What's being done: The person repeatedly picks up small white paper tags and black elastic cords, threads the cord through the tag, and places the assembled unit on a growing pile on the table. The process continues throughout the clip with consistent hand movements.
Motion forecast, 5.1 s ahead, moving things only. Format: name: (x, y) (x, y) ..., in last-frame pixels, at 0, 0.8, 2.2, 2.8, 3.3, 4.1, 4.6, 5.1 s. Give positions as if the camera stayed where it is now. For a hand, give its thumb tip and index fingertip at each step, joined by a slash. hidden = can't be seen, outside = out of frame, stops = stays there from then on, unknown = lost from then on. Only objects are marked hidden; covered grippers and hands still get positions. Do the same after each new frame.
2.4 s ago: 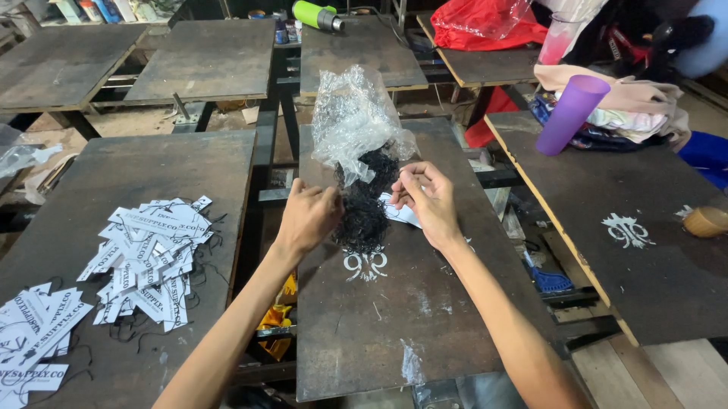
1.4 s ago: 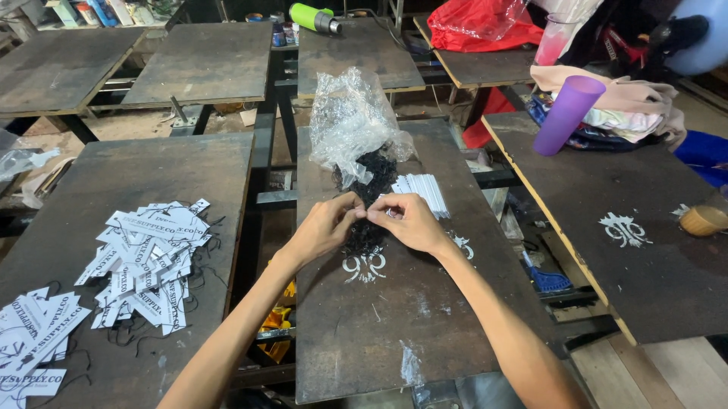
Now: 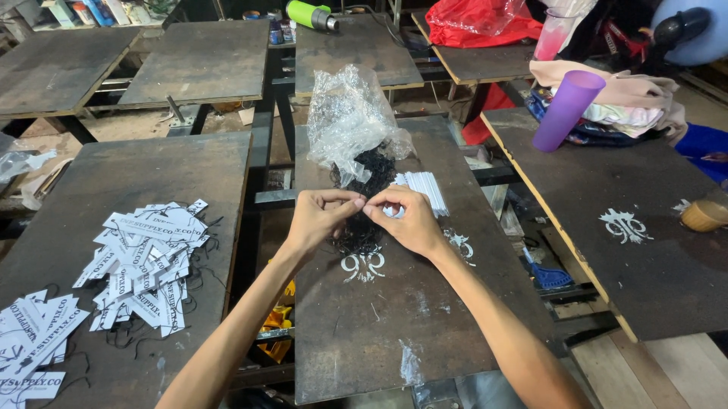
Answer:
white printed paper tag: hidden hidden (418, 172) (400, 183) (390, 201) (382, 218) (383, 217) (377, 213)
right hand: (365, 210)/(365, 207) (393, 194)/(388, 190) (434, 178)/(427, 168) (410, 184)/(401, 178) (396, 199)/(393, 184) (384, 212)/(372, 200) (386, 212)/(372, 200) (377, 208)/(370, 196)

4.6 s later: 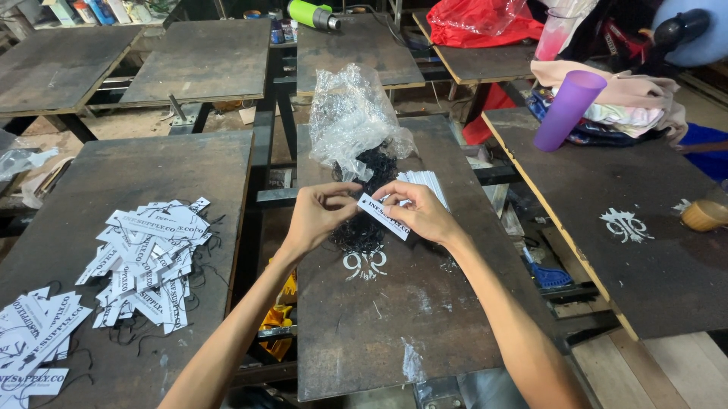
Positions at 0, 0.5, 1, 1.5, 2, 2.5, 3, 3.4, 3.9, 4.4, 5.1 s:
white printed paper tag: (383, 216) (377, 211) (375, 212) (376, 212) (379, 214) (389, 205) (382, 202) (375, 196) (370, 192) (367, 189) (307, 154)
black elastic cord: (359, 201) (364, 202) (367, 202) (366, 203) (369, 205) (373, 201) (364, 188) (352, 184) (345, 180) (340, 177) (275, 145)
left hand: (361, 210)/(364, 187) (362, 207)/(368, 197) (363, 210)/(369, 200) (362, 212)/(368, 201) (364, 212)/(372, 202) (363, 202)/(367, 207) (356, 192)/(362, 195) (347, 189)/(353, 190) (342, 186)/(348, 188) (337, 181)/(344, 183) (273, 149)/(282, 155)
right hand: (386, 211)/(373, 199) (377, 207)/(370, 195) (369, 206)/(367, 201) (370, 204)/(367, 205) (371, 205)/(371, 208) (377, 192)/(376, 199) (389, 181)/(388, 182) (414, 166)/(409, 164) (441, 152)/(436, 154) (455, 150)/(450, 152) (407, 171)/(412, 179)

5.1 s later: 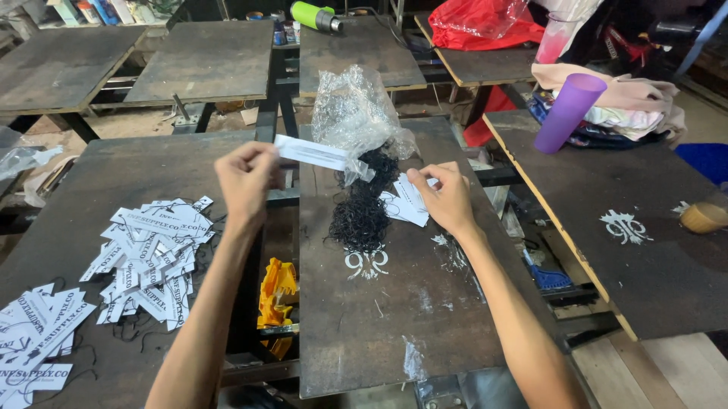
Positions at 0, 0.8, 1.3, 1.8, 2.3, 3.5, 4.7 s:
white printed paper tag: (311, 153) (134, 223) hidden hidden hidden hidden hidden
black elastic cord: hidden hidden hidden hidden hidden (347, 210) (328, 190)
left hand: (277, 148)/(286, 155) (105, 184)/(105, 183) (117, 172)/(126, 183) (281, 188)/(277, 188) (340, 256)/(343, 245) (346, 206)/(351, 202) (322, 188)/(325, 195)
right hand: (408, 171)/(413, 180) (415, 170)/(415, 179) (402, 185)/(402, 194) (381, 220)/(382, 213) (382, 216)/(383, 211) (361, 235)/(352, 228) (383, 191)/(380, 181)

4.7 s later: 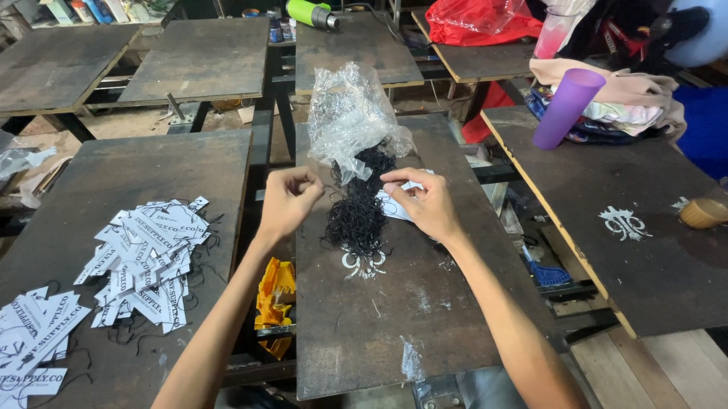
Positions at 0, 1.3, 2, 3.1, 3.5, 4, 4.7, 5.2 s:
white printed paper tag: hidden hidden (436, 171) (388, 194) (378, 211) stops
black elastic cord: (328, 187) (364, 204) (355, 197) (356, 200) (359, 199) (357, 199) (363, 201) (368, 201)
left hand: (322, 185)/(325, 192) (361, 210)/(365, 205) (351, 198)/(355, 192) (356, 202)/(360, 197) (354, 204)/(359, 199) (356, 203)/(360, 194) (356, 210)/(363, 202) (358, 213)/(363, 204)
right hand: (383, 188)/(381, 177) (427, 185)/(431, 179) (447, 184)/(445, 180) (399, 187)/(390, 183) (384, 208)/(379, 191) (382, 211)/(373, 194) (373, 207)/(370, 185) (371, 203)/(368, 199)

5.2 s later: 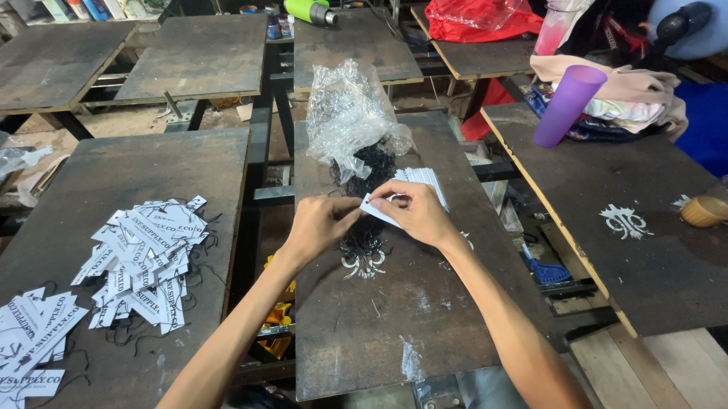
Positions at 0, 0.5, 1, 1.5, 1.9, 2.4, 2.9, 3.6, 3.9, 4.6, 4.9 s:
white printed paper tag: (381, 211) (384, 205) (377, 200) (358, 183) (345, 172) (317, 154) (209, 151) (154, 202) (133, 221) hidden hidden
black elastic cord: (367, 200) (369, 195) (359, 184) (332, 171) (318, 160) (288, 143) (177, 138) hidden hidden hidden hidden
left hand: (358, 212)/(363, 203) (359, 200)/(367, 199) (347, 194)/(353, 195) (327, 176)/(333, 178) (311, 165)/(319, 168) (281, 151)/(290, 152) (171, 143)/(179, 143) (94, 203)/(91, 218) (93, 196)/(93, 215) (184, 171)/(185, 180) (285, 179)/(279, 190)
right hand: (371, 202)/(368, 198) (375, 196)/(371, 192) (391, 180)/(388, 177) (426, 156)/(424, 152) (430, 156)/(428, 151) (418, 164)/(416, 160) (424, 162)/(422, 162) (422, 166)/(419, 165) (422, 167)/(418, 167) (394, 240)/(388, 231) (392, 246)/(387, 241)

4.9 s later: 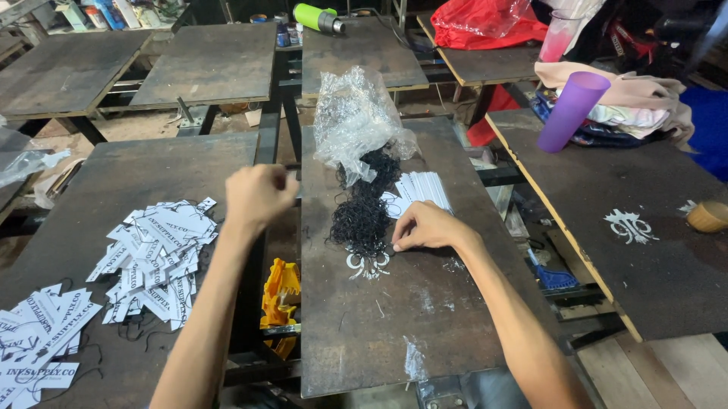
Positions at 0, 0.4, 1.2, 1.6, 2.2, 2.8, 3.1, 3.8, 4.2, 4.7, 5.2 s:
black elastic cord: hidden hidden (390, 253) (379, 217) (388, 204) (425, 168) (434, 163) (425, 173) (375, 215) stops
left hand: (293, 183)/(288, 194) (341, 207)/(334, 213) (351, 213)/(348, 213) (371, 222)/(377, 217) (379, 237)/(380, 230) (358, 216)/(356, 211) (345, 217)/(346, 211) (378, 230)/(380, 226) (370, 222)/(373, 219) (371, 227)/(365, 219) (377, 229)/(361, 221)
right hand: (398, 250)/(392, 245) (396, 254)/(393, 250) (393, 259)/(395, 257) (382, 221)/(382, 219) (405, 180)/(402, 179) (439, 157)/(439, 157) (443, 154)/(444, 154) (430, 164)/(434, 162) (380, 217)/(376, 211) (379, 220)/(378, 219) (377, 219)/(372, 217)

